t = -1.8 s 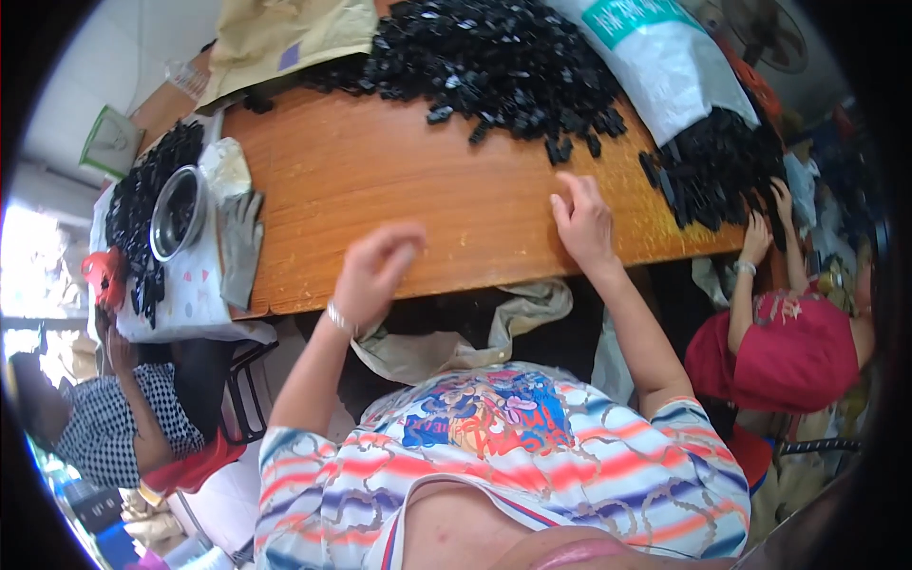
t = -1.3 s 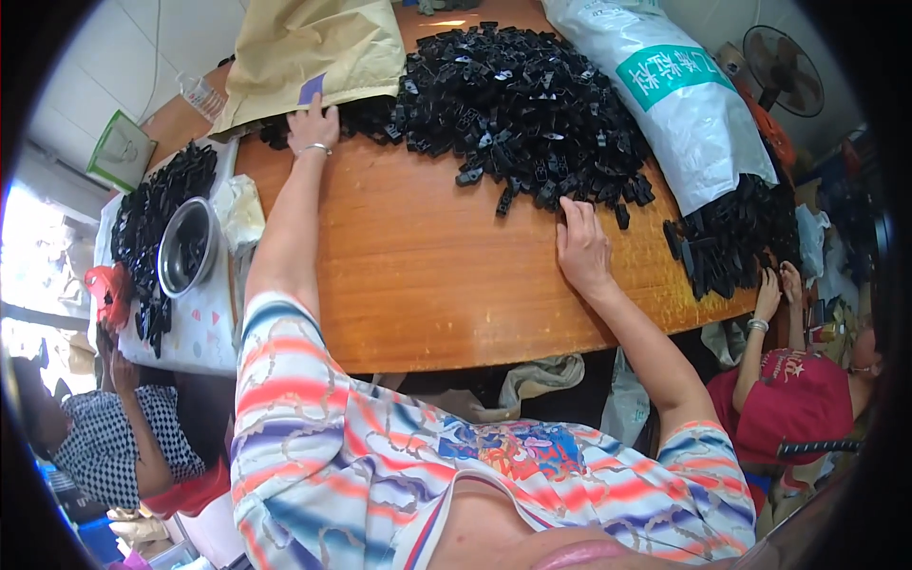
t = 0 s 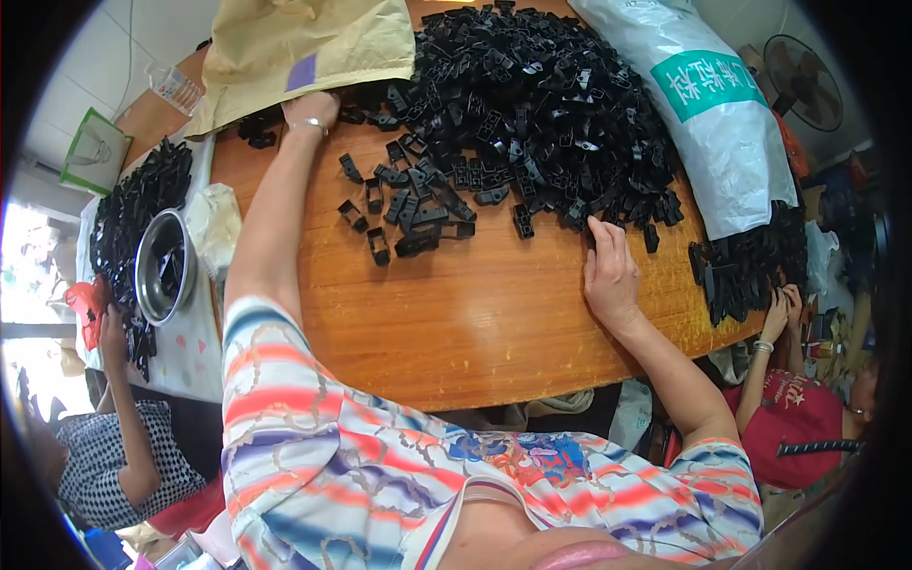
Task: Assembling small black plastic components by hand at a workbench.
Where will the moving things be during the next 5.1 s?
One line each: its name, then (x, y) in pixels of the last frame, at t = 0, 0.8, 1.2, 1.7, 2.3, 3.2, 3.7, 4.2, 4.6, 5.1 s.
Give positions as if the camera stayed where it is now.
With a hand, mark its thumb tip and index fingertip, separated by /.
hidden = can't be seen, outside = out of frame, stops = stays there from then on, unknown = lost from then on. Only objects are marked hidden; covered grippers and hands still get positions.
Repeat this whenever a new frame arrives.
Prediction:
bunch of black plastic frames: (406, 197) (406, 188) (426, 226) (429, 279) (429, 300) stops
black plastic frame: hidden hidden hidden (478, 280) (511, 326) (503, 327) (509, 329) (513, 363) stops
black plastic insert: hidden hidden hidden (577, 265) (569, 307) (519, 327) (519, 328) hidden hidden hidden
black plastic frame: hidden hidden hidden hidden (469, 275) (469, 275) (469, 275) (478, 281) (496, 319) (489, 319)
black plastic insert: hidden hidden hidden hidden hidden hidden hidden (494, 247) (538, 304) (508, 315)
left hand: (334, 81)/(319, 72) (391, 80)/(368, 69) (430, 113)/(420, 87) (476, 254)/(485, 229) (506, 336)/(506, 311) (495, 330)/(496, 310) (508, 322)/(494, 315) (473, 287)/(469, 279) (493, 326)/(489, 309) (485, 322)/(480, 301)
right hand: (596, 251)/(594, 216) (599, 251)/(598, 218) (591, 238)/(589, 208) (567, 267)/(572, 243) (552, 312)/(577, 275) (519, 336)/(517, 321) (519, 337)/(515, 321) (496, 250)/(496, 236) (538, 310)/(536, 283) (508, 318)/(507, 308)

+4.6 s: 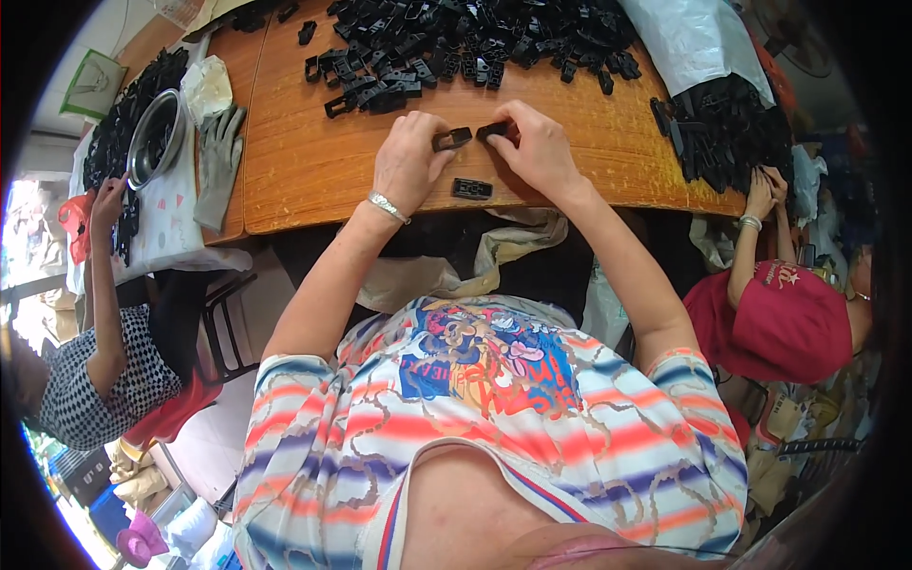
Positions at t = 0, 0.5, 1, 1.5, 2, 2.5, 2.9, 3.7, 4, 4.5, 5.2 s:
black plastic frame: (452, 138) (444, 139) (453, 137) (469, 179) hidden hidden hidden hidden hidden hidden hidden
black plastic insert: (494, 130) (463, 135) (465, 135) hidden hidden hidden hidden hidden hidden hidden hidden
black plastic frame: hidden hidden hidden hidden (341, 108) (442, 146) (437, 148) (453, 154) (437, 243) hidden hidden
black plastic insert: hidden hidden hidden hidden (500, 82) (505, 114) (455, 142) hidden hidden hidden hidden
black plastic frame: hidden hidden hidden hidden hidden (405, 116) (405, 116) (405, 116) (404, 114) (450, 132) (455, 133)
black plastic insert: hidden hidden hidden hidden hidden hidden hidden hidden hidden (487, 67) (507, 131)
left hand: (450, 151)/(445, 129) (444, 150)/(437, 128) (446, 147)/(439, 134) (448, 162)/(440, 158) (399, 113)/(393, 108) (441, 157)/(439, 129) (436, 156)/(430, 137) (443, 151)/(429, 147) (400, 122)/(389, 100) (441, 141)/(439, 122) (389, 242)/(385, 213)
right hand: (494, 136)/(491, 109) (464, 139)/(461, 125) (461, 144)/(461, 124) (478, 186)/(478, 165) (494, 94)/(500, 80) (508, 119)/(508, 103) (456, 150)/(449, 132) (458, 166)/(453, 142) (443, 249)/(437, 227) (473, 74)/(485, 52) (512, 114)/(511, 105)

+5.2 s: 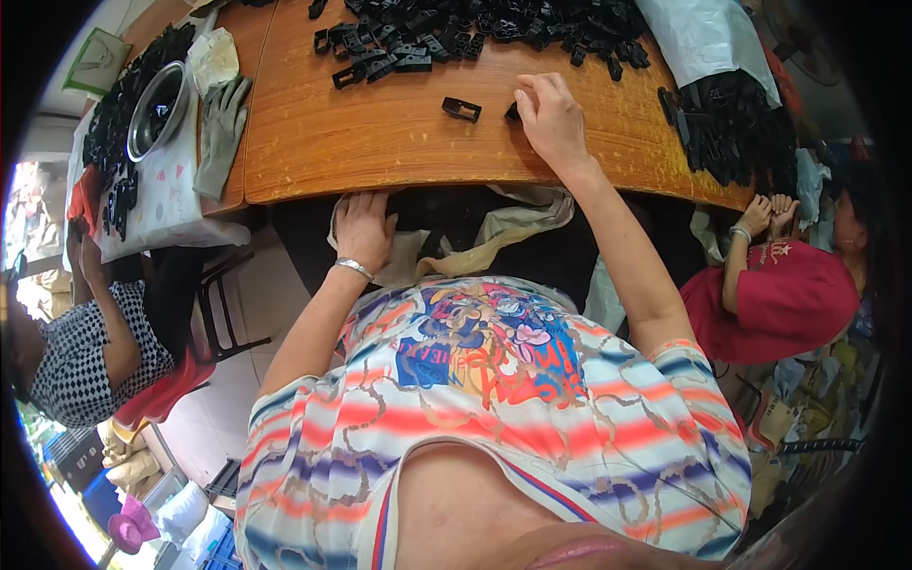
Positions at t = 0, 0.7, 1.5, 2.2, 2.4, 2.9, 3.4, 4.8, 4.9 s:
black plastic insert: (514, 111) (519, 107) (519, 107) (519, 107) (519, 107) (519, 107) (518, 111) (464, 108) (464, 115)
left hand: (391, 218)/(388, 189) (426, 267)/(425, 239) (410, 262)/(404, 257) (425, 291)/(414, 294) (428, 258)/(423, 257) (400, 194)/(397, 170) (435, 165)/(440, 147) (454, 105)/(443, 102) (454, 109)/(444, 106)
right hand: (520, 95)/(519, 86) (488, 274)/(499, 274) (429, 281)/(422, 264) (413, 192)/(418, 175) (431, 200)/(429, 169) (458, 183)/(446, 165) (530, 115)/(526, 99) (462, 123)/(461, 100) (462, 126)/(461, 100)

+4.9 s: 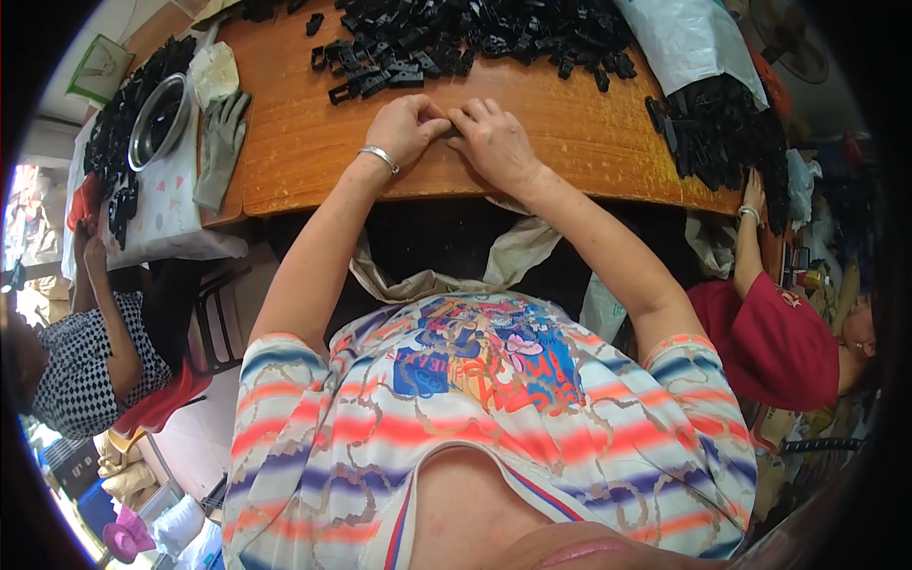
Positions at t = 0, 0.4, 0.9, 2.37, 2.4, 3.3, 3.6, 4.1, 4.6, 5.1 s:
black plastic frame: hidden (407, 80) (409, 83) (433, 107) (431, 108) hidden hidden hidden hidden hidden
black plastic frame: hidden hidden hidden hidden hidden (376, 79) (388, 93) (417, 109) stops
black plastic insert: hidden hidden hidden hidden hidden (455, 67) (466, 92) (468, 103) (467, 131) (436, 113)
left hand: (446, 124)/(436, 121) (445, 128)/(439, 125) (412, 84)/(404, 73) (439, 115)/(436, 94) (442, 116)/(438, 95) (383, 87)/(375, 72) (392, 94)/(380, 85) (426, 105)/(417, 105) (408, 118)/(404, 104) (424, 125)/(417, 98)
right hand: (454, 141)/(452, 115) (461, 158)/(461, 136) (453, 159)/(455, 151) (445, 123)/(455, 107) (445, 124)/(455, 108) (445, 68)/(456, 61) (468, 98)/(472, 83) (470, 111)/(477, 98) (481, 121)/(463, 112) (438, 125)/(440, 106)

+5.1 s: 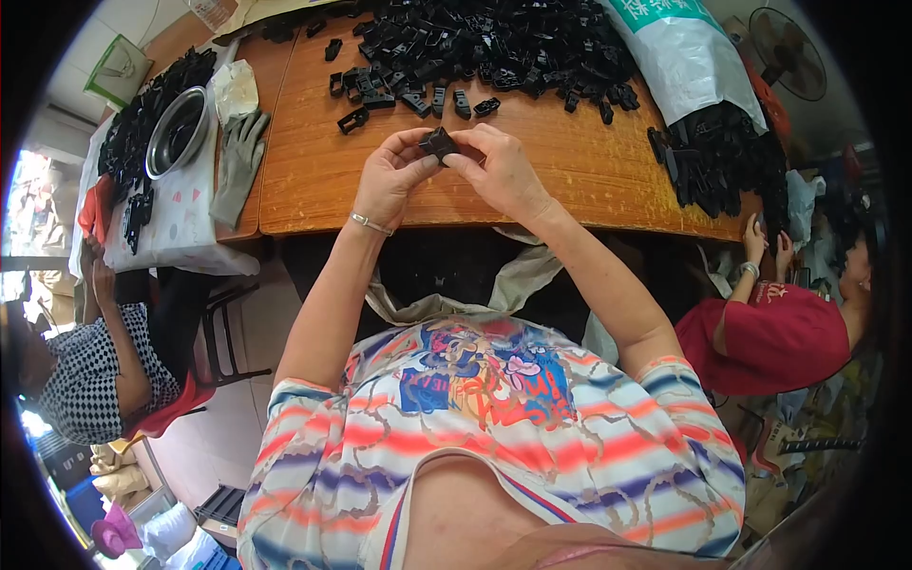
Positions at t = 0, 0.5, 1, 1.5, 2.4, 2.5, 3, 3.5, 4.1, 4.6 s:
black plastic frame: (432, 144) (428, 165) hidden hidden hidden hidden hidden hidden hidden hidden
black plastic insert: (446, 145) (442, 173) hidden hidden hidden hidden hidden hidden hidden hidden
black plastic frame: (415, 103) (415, 103) (415, 103) (415, 114) (438, 148) (437, 167) hidden hidden hidden hidden
black plastic insert: (486, 107) (486, 107) (485, 103) (501, 130) (452, 157) (451, 178) hidden hidden hidden hidden
black plastic frame: (437, 101) (437, 101) (437, 101) (437, 101) (437, 101) (437, 101) (437, 101) (447, 102) (458, 126) (447, 141)
black plastic insert: hidden hidden hidden hidden hidden hidden (502, 83) (504, 108) (467, 115) (463, 147)
left hand: (434, 156)/(429, 130) (443, 163)/(436, 147) (442, 209)/(436, 181) (411, 119)/(410, 106) (458, 149)/(450, 126) (448, 167)/(449, 151) (449, 173)/(436, 155) (451, 110)/(433, 107) (455, 133)/(451, 114) (460, 143)/(457, 115)
right hand: (448, 157)/(450, 138) (443, 183)/(446, 164) (474, 101)/(483, 95) (499, 135)/(500, 117) (451, 172)/(454, 148) (449, 189)/(455, 173) (497, 83)/(509, 78) (505, 116)/(514, 107) (471, 135)/(472, 119) (460, 154)/(469, 137)

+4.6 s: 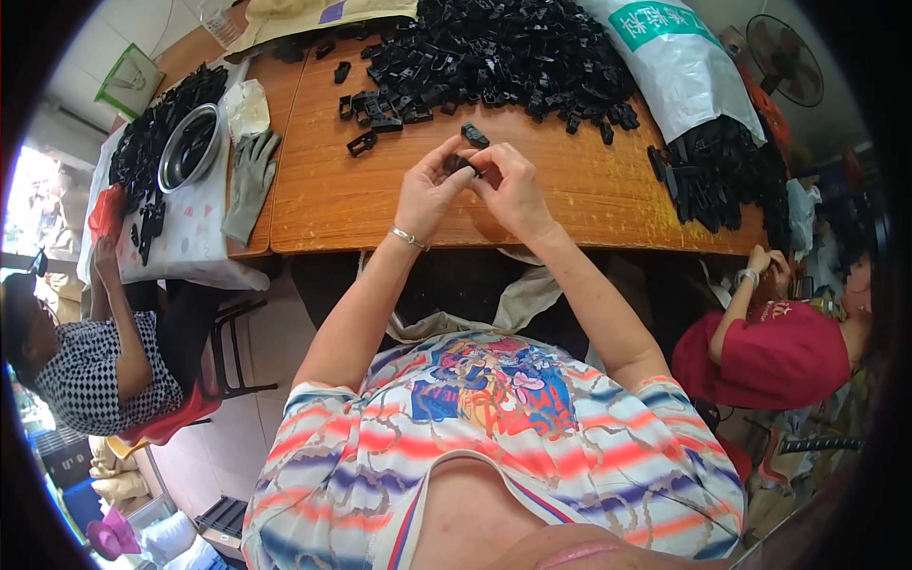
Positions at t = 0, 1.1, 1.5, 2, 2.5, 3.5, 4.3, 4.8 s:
black plastic frame: (475, 135) (478, 124) (482, 131) (483, 140) (483, 143) (468, 213) hidden hidden
black plastic insert: hidden (532, 98) (518, 129) (493, 143) (493, 146) hidden hidden hidden
black plastic frame: (362, 142) (362, 142) (362, 142) (362, 142) (362, 142) (362, 142) (367, 141) (426, 152)
black plastic insert: hidden hidden hidden hidden hidden hidden (492, 147) (458, 141)
left hand: (468, 165)/(466, 138) (488, 124)/(465, 129) (488, 132)/(480, 138) (482, 143)/(473, 132) (480, 152)/(475, 134) (476, 213)/(475, 204) (364, 150)/(353, 132) (421, 159)/(416, 144)
right hand: (468, 176)/(477, 160) (520, 102)/(539, 94) (512, 135)/(523, 113) (494, 150)/(492, 133) (491, 153)/(499, 137) (491, 201)/(494, 188) (489, 138)/(498, 126) (466, 149)/(459, 133)

